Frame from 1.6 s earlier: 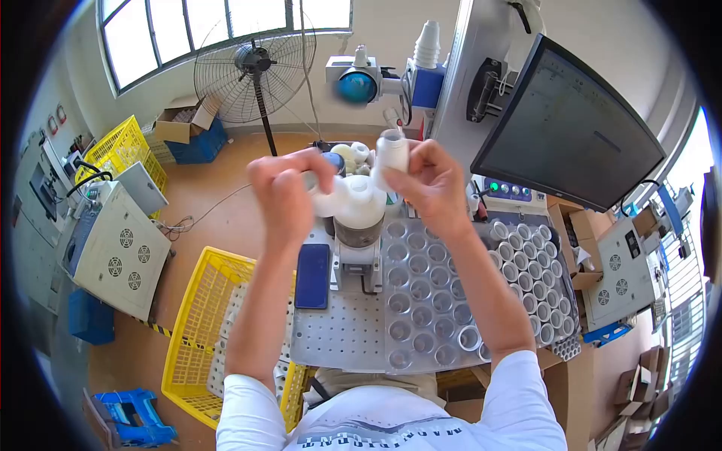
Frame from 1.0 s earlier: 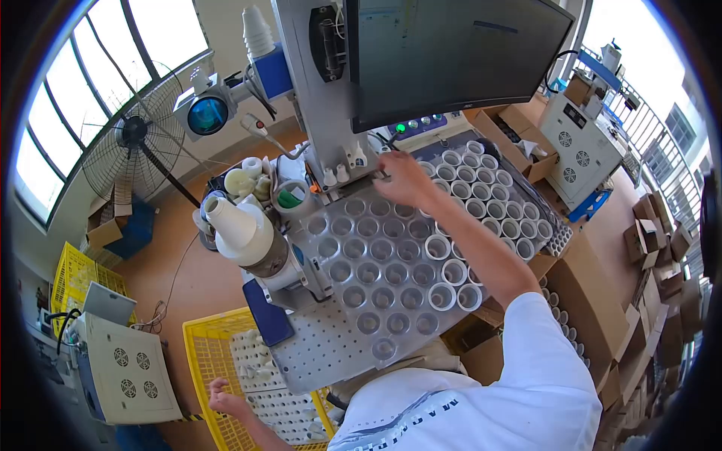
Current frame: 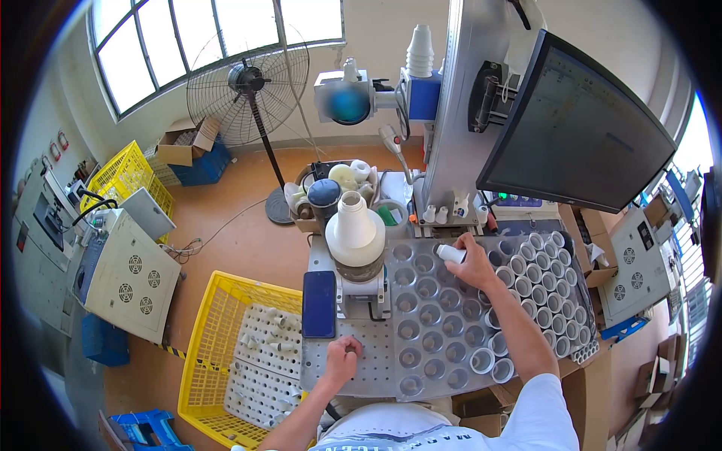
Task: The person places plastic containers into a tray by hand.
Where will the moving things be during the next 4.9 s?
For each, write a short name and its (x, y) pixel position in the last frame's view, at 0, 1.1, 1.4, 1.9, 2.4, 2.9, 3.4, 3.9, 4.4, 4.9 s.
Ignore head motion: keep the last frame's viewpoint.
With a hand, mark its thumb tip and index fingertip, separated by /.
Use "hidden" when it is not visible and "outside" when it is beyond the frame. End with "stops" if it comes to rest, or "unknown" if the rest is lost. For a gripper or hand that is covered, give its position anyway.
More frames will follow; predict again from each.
white plastic cone: (353, 215) (353, 215) (353, 215) (273, 263) hidden hidden hidden hidden hidden hidden
white plastic cone: (452, 254) (456, 252) (453, 253) (358, 209) (353, 215) stops
left hand: (348, 355)/(357, 352) (346, 353)/(355, 351) (286, 278)/(298, 261) (249, 256)/(272, 262) (220, 344)/(225, 338) (354, 350)/(358, 346) (351, 353)/(362, 348) (352, 350)/(362, 346) (351, 352)/(362, 349) (299, 292)/(310, 276)
right hand: (449, 263)/(460, 246) (453, 259)/(465, 248) (452, 257)/(464, 249) (352, 227)/(379, 223) (482, 289)/(484, 272) (485, 368)/(475, 351) (455, 265)/(466, 250) stops

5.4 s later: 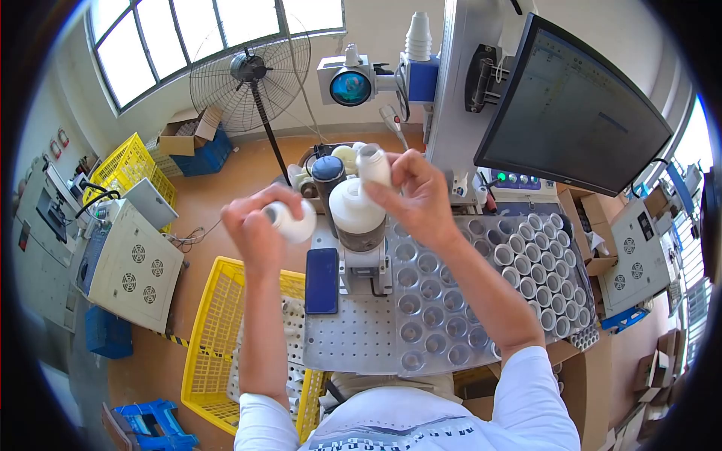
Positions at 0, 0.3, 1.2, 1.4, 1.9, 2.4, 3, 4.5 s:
white plastic cone: (292, 219) (240, 301) hidden hidden hidden hidden hidden hidden
white plastic cone: (375, 170) (357, 189) (357, 183) (357, 183) (357, 183) (357, 183) (357, 183) hidden
white plastic cone: hidden hidden (491, 278) (447, 252) (432, 247) (430, 248) (432, 248) (354, 185)
left hand: (270, 212)/(292, 219) (230, 296)/(240, 296) (355, 330)/(365, 327) (354, 330)/(366, 326) (354, 328)/(365, 326) (359, 326)/(363, 323) (356, 329)/(364, 326) (224, 319)/(228, 312)
right hand: (375, 185)/(407, 186) (373, 214)/(391, 209) (492, 286)/(493, 262) (453, 260)/(458, 241) (431, 259)/(440, 238) (431, 258)/(436, 239) (432, 260)/(440, 239) (496, 244)/(498, 225)

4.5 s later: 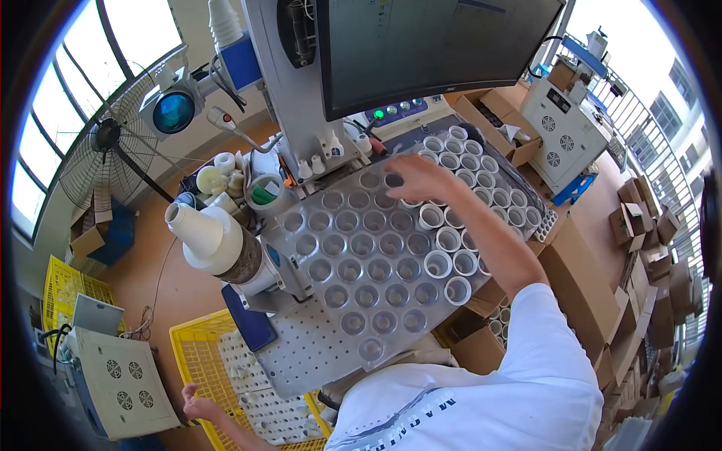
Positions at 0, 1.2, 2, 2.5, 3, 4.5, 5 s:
white plastic cone: (193, 225) (193, 225) (193, 225) (200, 225) (171, 377) hidden hidden
white plastic cone: hidden (328, 218) (331, 218) (313, 170) (204, 213) (205, 219) (205, 219)
white plastic cone: hidden hidden hidden hidden hidden (360, 182) (322, 214)
left hand: (196, 396)/(196, 387) (306, 344)/(314, 334) (301, 346)/(308, 337) (168, 219)/(192, 202) (158, 383)/(163, 374) (314, 352)/(322, 344) (313, 353)/(321, 344)
right hand: (394, 192)/(389, 170) (329, 226)/(328, 203) (331, 228)/(332, 204) (308, 186)/(321, 170) (194, 251)/(211, 232) (370, 187)/(367, 166) (324, 225)/(333, 208)

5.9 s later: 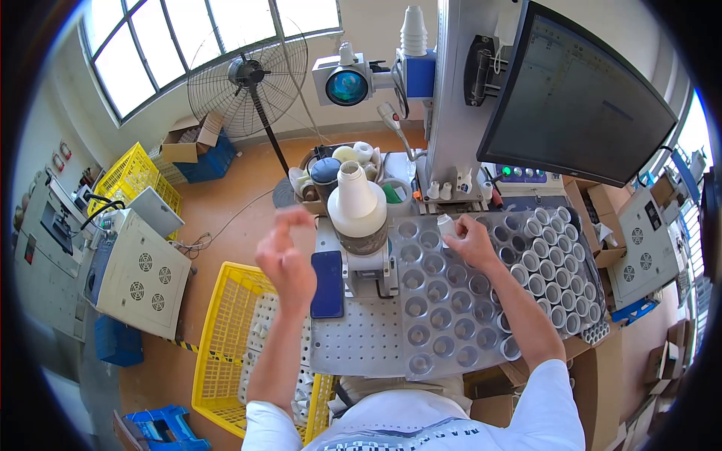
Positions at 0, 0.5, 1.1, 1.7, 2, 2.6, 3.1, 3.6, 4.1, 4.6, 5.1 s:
white plastic cone: (354, 186) (300, 222) (246, 332) hidden hidden hidden hidden hidden hidden hidden hidden
white plastic cone: (449, 229) (371, 172) (353, 186) (353, 186) (353, 186) (353, 186) (353, 186) (353, 186) (350, 193) (234, 308) hidden
white plastic cone: hidden hidden hidden (513, 263) (441, 229) (446, 233) (448, 233) (450, 231) (412, 155) (353, 186) (353, 186)
left hand: (299, 246)/(313, 225) (275, 217)/(297, 222) (213, 316)/(219, 313) (365, 330)/(373, 324) (364, 330)/(374, 324) (364, 329)/(373, 324) (362, 331)/(373, 324) (346, 308)/(352, 304) (334, 176)/(355, 183) (221, 301)/(228, 297) (344, 339)/(350, 333)
right hand: (446, 238)/(462, 235) (371, 187)/(399, 190) (492, 235)/(496, 225) (513, 270)/(517, 250) (445, 241)/(455, 225) (444, 246)/(459, 237) (444, 246)/(459, 237) (448, 244)/(463, 237) (406, 174)/(433, 176) (387, 215)/(402, 208) (538, 252)/(539, 231)

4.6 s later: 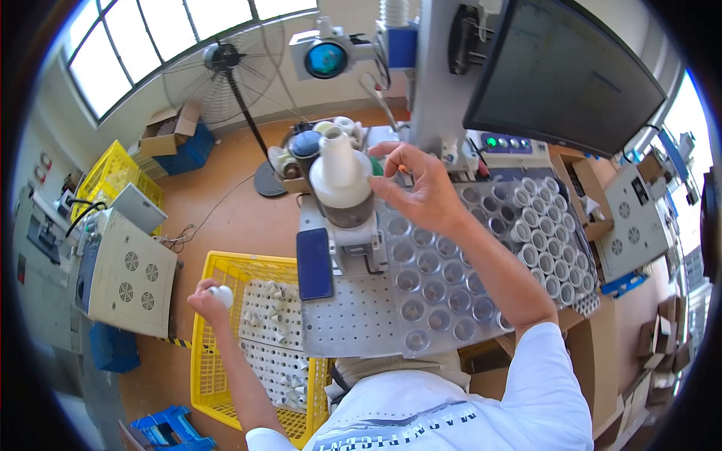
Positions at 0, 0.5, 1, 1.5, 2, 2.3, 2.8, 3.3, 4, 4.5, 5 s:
white plastic cone: (337, 154) (337, 154) (337, 154) (337, 154) (337, 154) (337, 154) (337, 154) (285, 183) hidden hidden hidden
white plastic cone: hidden hidden (520, 197) (518, 195) (487, 182) (440, 204) (445, 207) (362, 135) (338, 156) stops
left hand: (207, 291)/(214, 286) (336, 319)/(342, 313) (361, 312)/(372, 303) (362, 310)/(371, 303) (363, 310)/(371, 304) (361, 311)/(372, 304) (284, 247)/(297, 230) (257, 172)/(283, 177) (243, 318)/(248, 312) (393, 309)/(408, 283) (397, 310)/(409, 284)
right hand: (375, 182)/(390, 174) (529, 221)/(530, 200) (527, 195)/(519, 185) (522, 202)/(518, 188) (491, 193)/(495, 174) (438, 218)/(441, 196) (441, 219)/(444, 199) (354, 156)/(356, 119) (515, 247)/(514, 227) (504, 298)/(500, 272) (509, 291)/(503, 267)

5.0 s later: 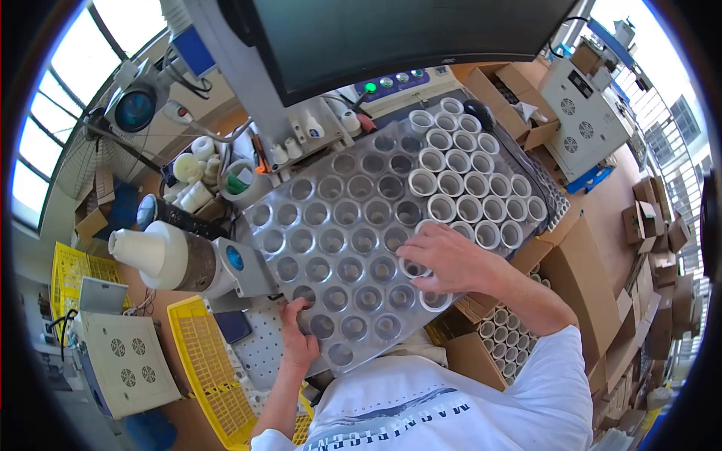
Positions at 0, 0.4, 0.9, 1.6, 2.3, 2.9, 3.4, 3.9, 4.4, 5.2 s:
white plastic cone: (138, 249) (138, 249) (138, 249) (138, 246) (195, 374) hidden hidden hidden hidden hidden
white plastic cone: (414, 263) (336, 219) (315, 193) (152, 195) (140, 245) stops
white plastic cone: hidden hidden hidden hidden hidden hidden (395, 112) (300, 198) (307, 191) (141, 212)
left hand: (306, 333)/(305, 304) (306, 332)/(301, 304) (308, 335)/(299, 305) (99, 264)/(111, 238) (173, 373)/(178, 367) (271, 348)/(272, 341) (277, 344)/(280, 337) (278, 343)/(280, 336) (275, 341)/(279, 333) (102, 264)/(121, 252)
right hand: (420, 283)/(403, 256) (341, 221)/(335, 195) (315, 187)/(318, 175) (146, 231)/(157, 193) (281, 177)/(290, 160) (440, 107)/(452, 94) (386, 124)/(396, 109) (306, 211)/(312, 190) (308, 204)/(319, 186) (140, 230)/(163, 205)

